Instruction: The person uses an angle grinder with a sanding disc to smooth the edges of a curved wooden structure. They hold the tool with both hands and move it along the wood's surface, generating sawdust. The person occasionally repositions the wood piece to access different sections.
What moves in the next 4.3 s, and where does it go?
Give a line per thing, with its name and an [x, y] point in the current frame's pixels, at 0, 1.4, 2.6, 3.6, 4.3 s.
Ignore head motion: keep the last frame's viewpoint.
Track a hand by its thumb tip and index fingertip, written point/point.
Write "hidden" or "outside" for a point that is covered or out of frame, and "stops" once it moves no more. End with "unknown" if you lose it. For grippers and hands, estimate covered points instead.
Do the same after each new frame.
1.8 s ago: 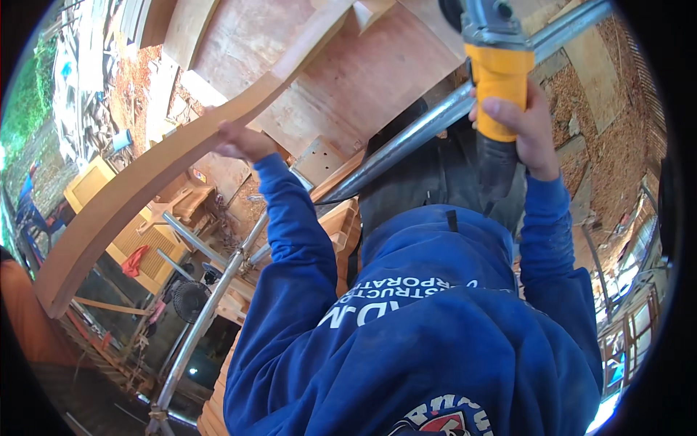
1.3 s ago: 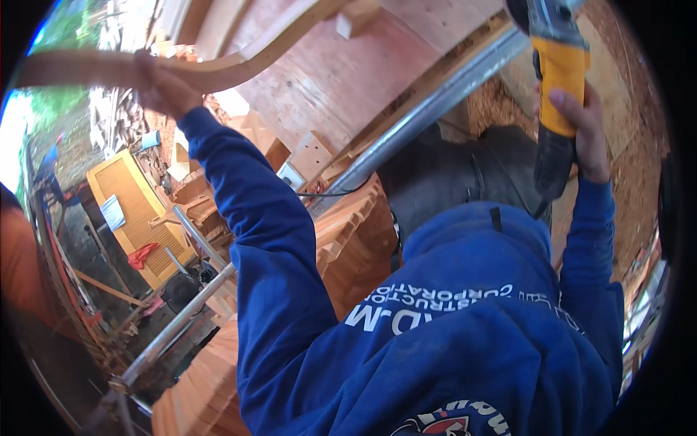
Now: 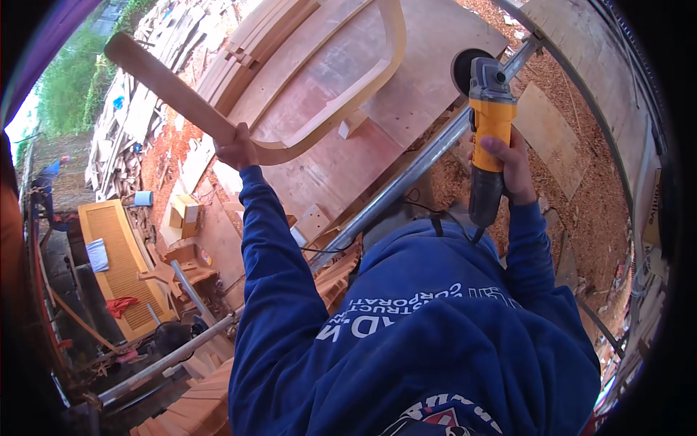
yellow angle grinder with sanding disc: [490, 131] [451, 119] [465, 104] [469, 98] [434, 99]
curved U-shaped wooden frame: [340, 109] [330, 111] [363, 105] [289, 113] [286, 95]
left hand: [241, 122]/[228, 125] [263, 137]/[249, 139] [308, 150]/[306, 153] [206, 113]/[178, 112] [213, 88]/[160, 87]
right hand: [486, 136]/[476, 125] [442, 125]/[443, 115] [461, 108]/[456, 101] [467, 106]/[457, 100] [430, 105]/[423, 103]

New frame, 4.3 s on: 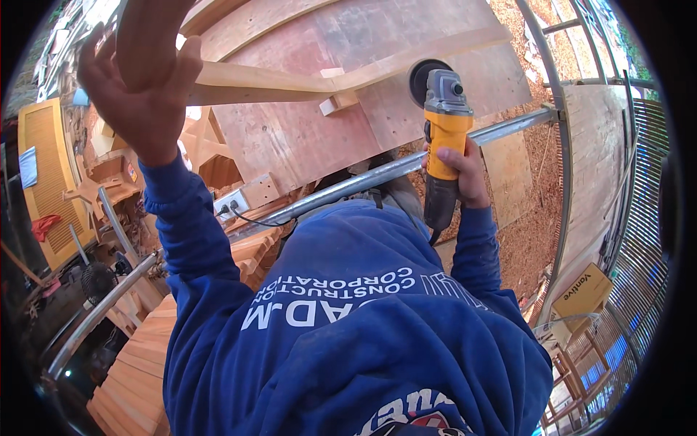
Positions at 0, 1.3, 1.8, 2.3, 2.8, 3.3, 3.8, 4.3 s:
yellow angle grinder with sanding disc: [446, 140] [361, 113] [378, 109] [378, 103] [381, 106] [385, 107] [391, 108] [373, 106]
curved U-shaped wooden frame: [300, 86] [252, 105] [224, 116] [212, 121] [214, 117] [214, 117] [217, 114] [220, 112]
left hand: [196, 40]/[116, 24] [160, 98]/[123, 106] [161, 90]/[119, 93] [163, 75]/[121, 82] stops
right hand: [441, 149]/[431, 133] [351, 117]/[353, 112] [367, 112]/[371, 106] [369, 106]/[371, 103] [370, 108]/[373, 106] [375, 110]/[378, 107] [380, 109]/[383, 106] [365, 109]/[367, 108]

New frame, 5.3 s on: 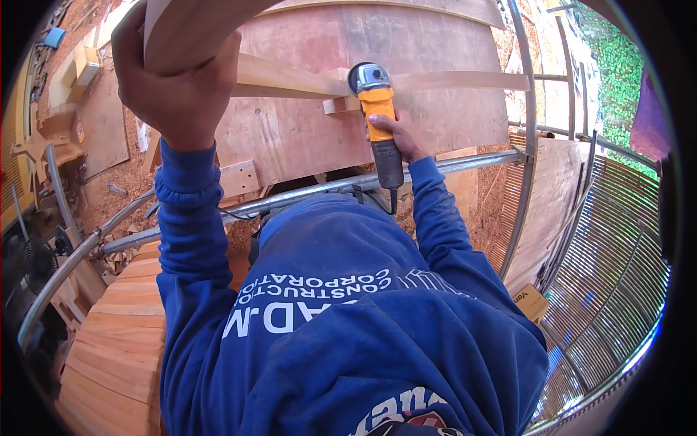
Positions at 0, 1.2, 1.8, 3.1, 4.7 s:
yellow angle grinder with sanding disc: [378, 117] [378, 114] [375, 113] [391, 126] [374, 158]
curved U-shaped wooden frame: [310, 83] [312, 81] [313, 82] [320, 84] [304, 98]
left hand: [216, 24]/[150, 7] [215, 28]/[151, 9] [224, 27]/[155, 5] [221, 27]/[152, 10] [132, 94]/[128, 93]
right hand: [372, 117]/[370, 115] [372, 114]/[368, 113] [369, 113]/[366, 113] [384, 128]/[381, 123] [366, 170]/[360, 153]

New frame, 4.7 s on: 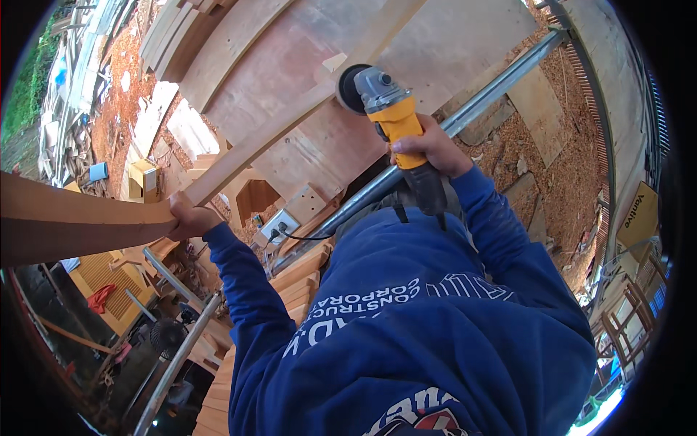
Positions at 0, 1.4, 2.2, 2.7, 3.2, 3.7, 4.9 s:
yellow angle grinder with sanding disc: [399, 129] [388, 168] [479, 183] [467, 175] [407, 138] [354, 99] [362, 92]
curved U-shaped wooden frame: [281, 125] [283, 132] [304, 113] [320, 95] [336, 90] stops
left hand: [171, 195]/[170, 195] [207, 204]/[209, 197] [241, 172]/[239, 169] [255, 154]/[254, 151] [307, 173]/[309, 162] [354, 110]/[364, 99] [366, 105]/[365, 100]
right hand: [395, 146]/[386, 131] [388, 200]/[380, 163] [464, 209]/[466, 179] [454, 202]/[454, 173] [401, 161]/[401, 132] [357, 135]/[365, 112] [366, 108]/[365, 100]

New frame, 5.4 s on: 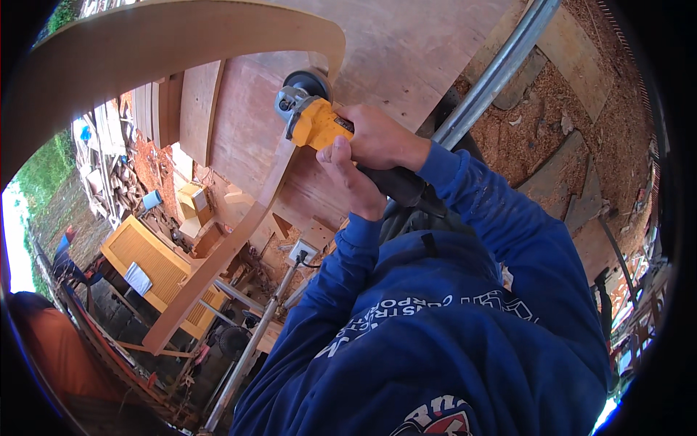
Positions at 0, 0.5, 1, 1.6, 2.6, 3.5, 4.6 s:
yellow angle grinder with sanding disc: [325, 128] [324, 135] [323, 132] [321, 135] [315, 152] [327, 137] [308, 172]
left hand: [332, 142]/[339, 138] [333, 150]/[346, 147] [337, 145]/[348, 149] [333, 149]/[346, 150] [329, 161]/[332, 167] [341, 147]/[346, 153] [319, 179]/[322, 181]
right hand: [324, 153]/[334, 130] [328, 158]/[335, 138] [328, 155]/[333, 135] [325, 157]/[333, 139] [319, 173]/[329, 153] [331, 156]/[338, 138] [310, 188]/[318, 170]

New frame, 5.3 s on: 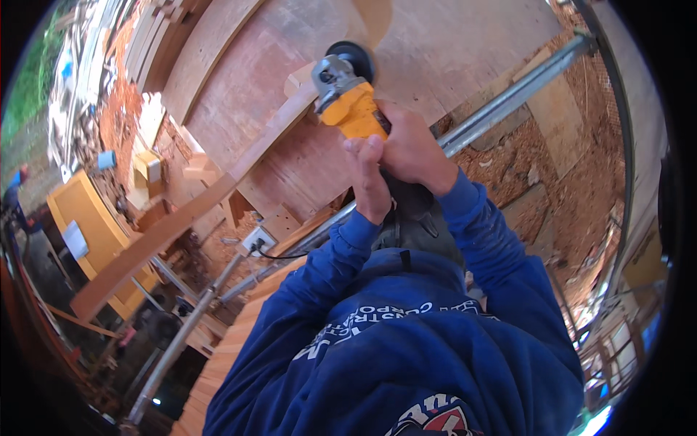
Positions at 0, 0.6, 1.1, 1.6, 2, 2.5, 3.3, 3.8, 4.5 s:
yellow angle grinder with sanding disc: [357, 116] [367, 133] [337, 120] [338, 106] [339, 109] [338, 108] [338, 115] stops
left hand: [370, 138]/[375, 136] [395, 158]/[384, 136] [343, 138]/[355, 124] [344, 122]/[355, 105] [342, 125]/[354, 110] [342, 122]/[355, 108] [348, 129]/[354, 117] [351, 129]/[353, 115] [354, 129]/[355, 115]
right hand: [351, 140]/[365, 116] [365, 163]/[369, 131] [336, 145]/[349, 123] [339, 132]/[347, 113] [348, 131]/[350, 122] [344, 131]/[348, 120] [340, 140]/[346, 125] stops

